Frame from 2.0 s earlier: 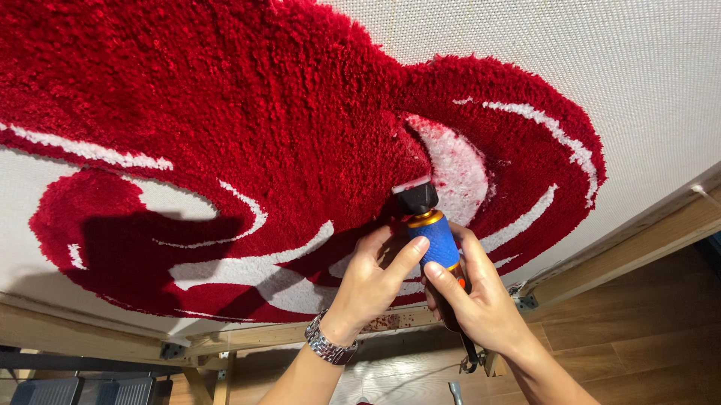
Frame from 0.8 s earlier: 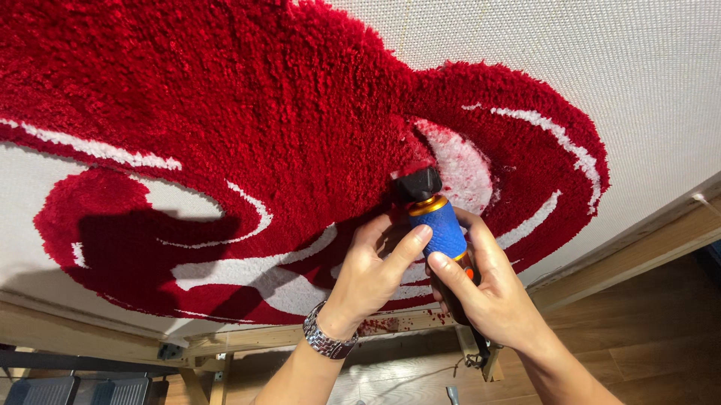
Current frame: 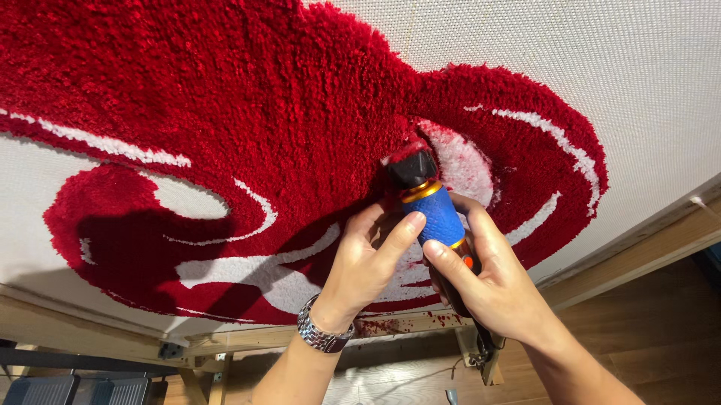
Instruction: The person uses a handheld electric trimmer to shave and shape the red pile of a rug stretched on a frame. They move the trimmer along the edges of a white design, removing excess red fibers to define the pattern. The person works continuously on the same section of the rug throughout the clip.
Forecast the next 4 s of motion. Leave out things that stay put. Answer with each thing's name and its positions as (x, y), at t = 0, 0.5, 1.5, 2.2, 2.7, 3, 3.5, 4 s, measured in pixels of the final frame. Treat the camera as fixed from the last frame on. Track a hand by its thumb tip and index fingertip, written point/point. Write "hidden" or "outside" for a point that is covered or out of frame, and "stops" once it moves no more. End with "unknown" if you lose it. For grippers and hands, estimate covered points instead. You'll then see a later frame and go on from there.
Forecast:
electric trimmer with blue grip: (435, 220) (427, 212) (455, 267) (427, 278) (420, 270) (417, 267) (412, 262) (407, 268)
left hand: (419, 218)/(425, 199) (405, 212)/(415, 192) (412, 278)/(396, 274) (423, 280)/(409, 294) (415, 273)/(408, 283) (410, 273)/(411, 265) (406, 267)/(397, 276) (400, 273)/(375, 284)
right hand: (431, 246)/(434, 201) (420, 242)/(427, 196) (448, 290)/(453, 252) (418, 295)/(421, 271) (413, 288)/(418, 255) (409, 287)/(412, 255) (404, 282)/(406, 248) (398, 288)/(402, 257)

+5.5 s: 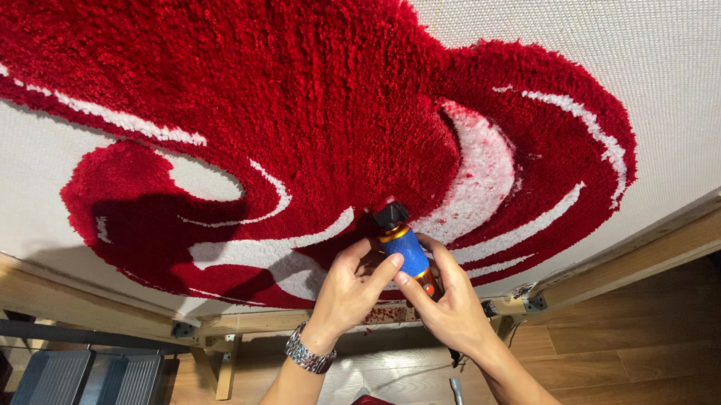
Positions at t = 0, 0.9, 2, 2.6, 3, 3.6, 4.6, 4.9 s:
electric trimmer with blue grip: (407, 254) (414, 259) (404, 242) (398, 263) (395, 256) (400, 268) (392, 273) (382, 278)
left hand: (400, 258)/(400, 255) (409, 260)/(402, 256) (396, 243)/(398, 223) (391, 264)/(393, 248) (387, 255)/(389, 248) (394, 269)/(394, 255) (386, 272)/(390, 260) (379, 275)/(369, 278)
right hand: (399, 274)/(408, 239) (407, 275)/(414, 244) (398, 262)/(407, 227) (390, 281)/(400, 249) (387, 274)/(397, 241) (394, 285)/(404, 252) (383, 286)/(392, 258) (374, 291)/(384, 261)

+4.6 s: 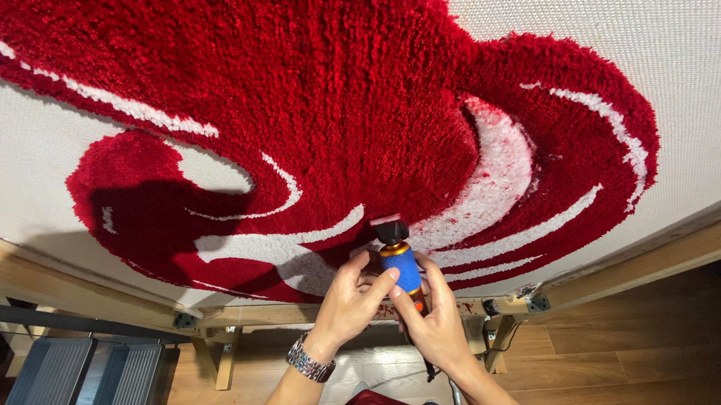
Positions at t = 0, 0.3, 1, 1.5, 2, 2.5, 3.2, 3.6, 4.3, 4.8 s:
electric trimmer with blue grip: (402, 272) (392, 277) (388, 273) (392, 275) (380, 276) (382, 275) (378, 272) stops
left hand: (397, 271)/(400, 260) (389, 274)/(378, 276) (386, 271)/(375, 264) (390, 274)/(382, 269) (377, 274)/(366, 270) (378, 273)/(366, 267) (374, 269)/(362, 264) stops
right hand: (393, 286)/(402, 257) (383, 291)/(394, 260) (380, 285)/(388, 258) (385, 289)/(395, 260) (374, 289)/(384, 260) (374, 287)/(386, 260) (369, 284)/(380, 259) stops

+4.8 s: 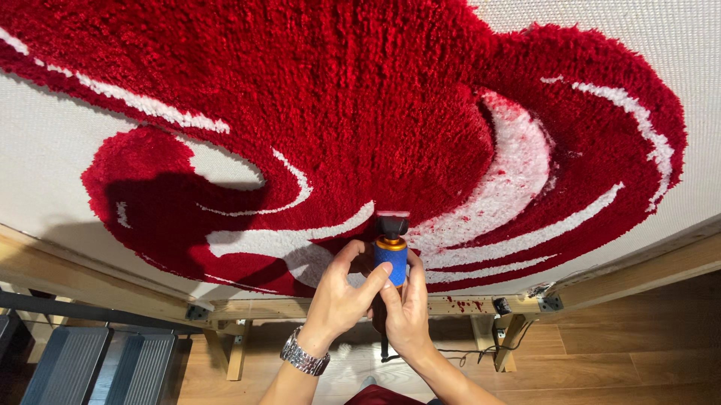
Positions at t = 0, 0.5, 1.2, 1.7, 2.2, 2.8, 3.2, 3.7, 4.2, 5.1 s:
electric trimmer with blue grip: (391, 267) (393, 269) (396, 264) (395, 261) (399, 264) (401, 258) (403, 263) (403, 256) (406, 251) (389, 256)
left hand: (388, 265)/(376, 259) (390, 267)/(377, 264) (393, 264)/(379, 254) (392, 260)/(379, 255) (396, 262)/(383, 260) (397, 258)/(383, 253) (401, 262)/(386, 256) (400, 257)/(384, 241) (404, 253)/(388, 243) (383, 257)/(372, 248)
right hand: (384, 279)/(393, 254) (385, 281)/(393, 255) (389, 278)/(399, 250) (388, 274)/(398, 245) (393, 277)/(401, 248) (397, 272)/(404, 243) (397, 278)/(404, 247) (397, 271)/(404, 241) (401, 266)/(410, 235) (381, 272)/(392, 240)

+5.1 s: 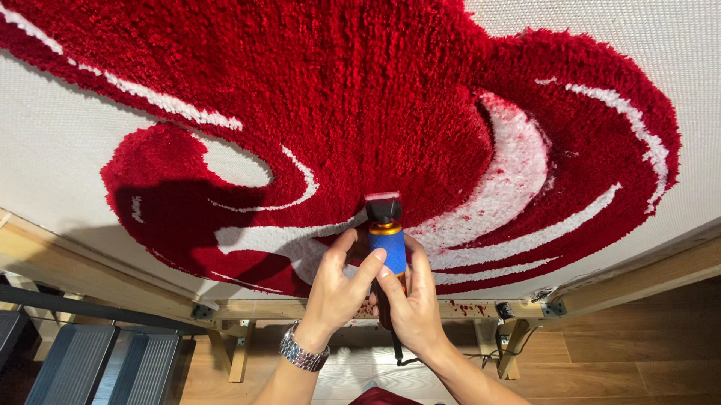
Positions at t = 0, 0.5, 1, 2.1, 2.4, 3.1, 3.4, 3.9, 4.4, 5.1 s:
electric trimmer with blue grip: (389, 252) (389, 244) (378, 257) (378, 235) (376, 228) (397, 253) (399, 242) (403, 227) (414, 247) (418, 234)
left hand: (383, 252)/(372, 244) (383, 242)/(367, 227) (372, 254)/(363, 261) (370, 234)/(345, 209) (370, 228)/(345, 203) (390, 253)/(367, 228) (392, 242)/(367, 218) (397, 227)/(373, 201) (408, 244)/(384, 221) (411, 234)/(384, 209)
right hand: (381, 266)/(392, 237) (382, 259)/(392, 230) (371, 272)/(380, 243) (370, 252)/(381, 222) (368, 246)/(381, 216) (389, 267)/(397, 237) (392, 258)/(402, 229) (397, 244)/(405, 212) (407, 262)/(418, 230) (412, 252)/(424, 220)

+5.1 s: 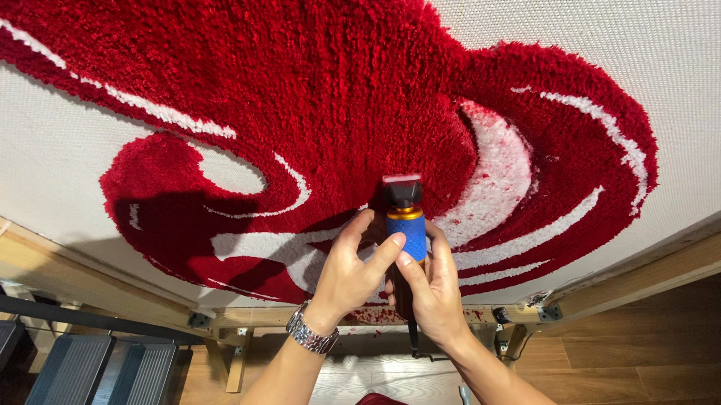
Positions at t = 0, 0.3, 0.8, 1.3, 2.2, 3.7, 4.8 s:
electric trimmer with blue grip: (407, 239) (409, 233) (429, 253) (439, 258) (440, 246) (440, 225) (422, 239)
left hand: (399, 238)/(375, 214) (401, 232)/(376, 206) (420, 249)/(412, 243) (430, 258)/(409, 235) (428, 245)/(404, 221) (428, 223)/(422, 209) (407, 238)/(385, 213)
right hand: (401, 255)/(413, 225) (403, 250)/(413, 219) (423, 268)/(429, 236) (436, 272)/(442, 244) (434, 261)/(443, 229) (436, 245)/(447, 206) (415, 256)/(426, 224)

